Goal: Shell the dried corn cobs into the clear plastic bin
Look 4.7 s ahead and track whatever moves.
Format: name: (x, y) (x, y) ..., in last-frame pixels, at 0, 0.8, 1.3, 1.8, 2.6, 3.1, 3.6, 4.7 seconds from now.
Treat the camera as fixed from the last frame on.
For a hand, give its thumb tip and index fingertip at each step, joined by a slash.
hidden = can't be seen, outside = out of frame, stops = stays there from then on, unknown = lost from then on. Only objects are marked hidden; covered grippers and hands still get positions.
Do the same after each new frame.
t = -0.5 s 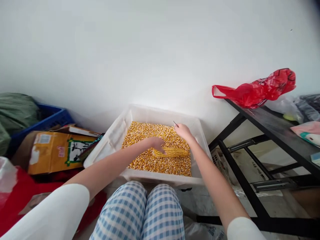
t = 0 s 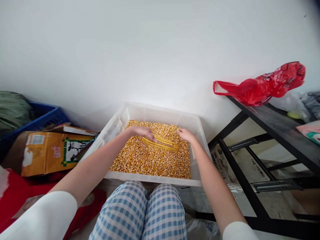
yellow dried corn cob with stripped rows: (161, 143) (156, 133) (154, 128) (156, 120) (172, 127) (168, 132) (167, 130) (144, 127)
small green-handled shelling tool: (176, 133) (178, 148) stops
left hand: (153, 138)/(151, 138) (148, 124)/(150, 125) (146, 113)/(146, 113) (162, 119)/(162, 119) (170, 134)/(169, 132) (166, 127)/(168, 133) (166, 130)/(168, 130) (145, 133)/(140, 127)
right hand: (176, 131)/(177, 134) (165, 135)/(163, 136) (162, 130)/(161, 132) (172, 119)/(167, 123) (181, 118)/(180, 119) (181, 120)/(178, 121) (174, 122)/(177, 120) outside

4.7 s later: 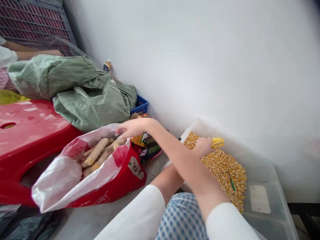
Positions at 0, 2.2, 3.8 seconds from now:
yellow dried corn cob with stripped rows: (212, 143) (214, 177) hidden
pale bare corn cob: (116, 144) (120, 127) (300, 206)
left hand: (218, 151)/(211, 142) (118, 131)/(126, 139) unknown
right hand: (121, 139)/(118, 136) (130, 151)/(133, 135) (279, 207)/(282, 203)

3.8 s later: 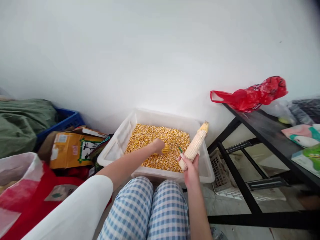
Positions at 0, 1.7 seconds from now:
pale bare corn cob: (194, 146) outside
right hand: (183, 154)/(190, 150) (5, 206)/outside

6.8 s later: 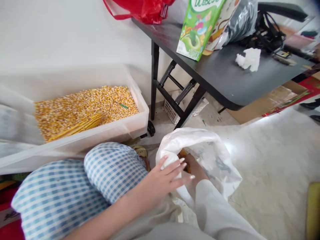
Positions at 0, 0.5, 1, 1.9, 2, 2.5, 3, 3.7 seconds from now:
white sack of corn cobs: (200, 163) (195, 172) (201, 174) hidden hidden hidden hidden hidden
left hand: (172, 186)/(187, 179) (171, 207)/(168, 209) (195, 173)/(203, 172) unknown

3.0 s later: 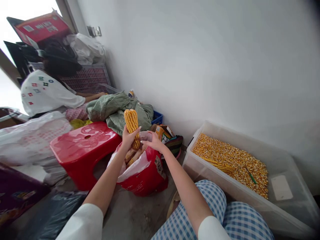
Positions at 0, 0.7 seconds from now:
full yellow dried corn cob: (133, 127) (155, 151)
right hand: (142, 143)/(147, 132) (150, 156)/(152, 152)

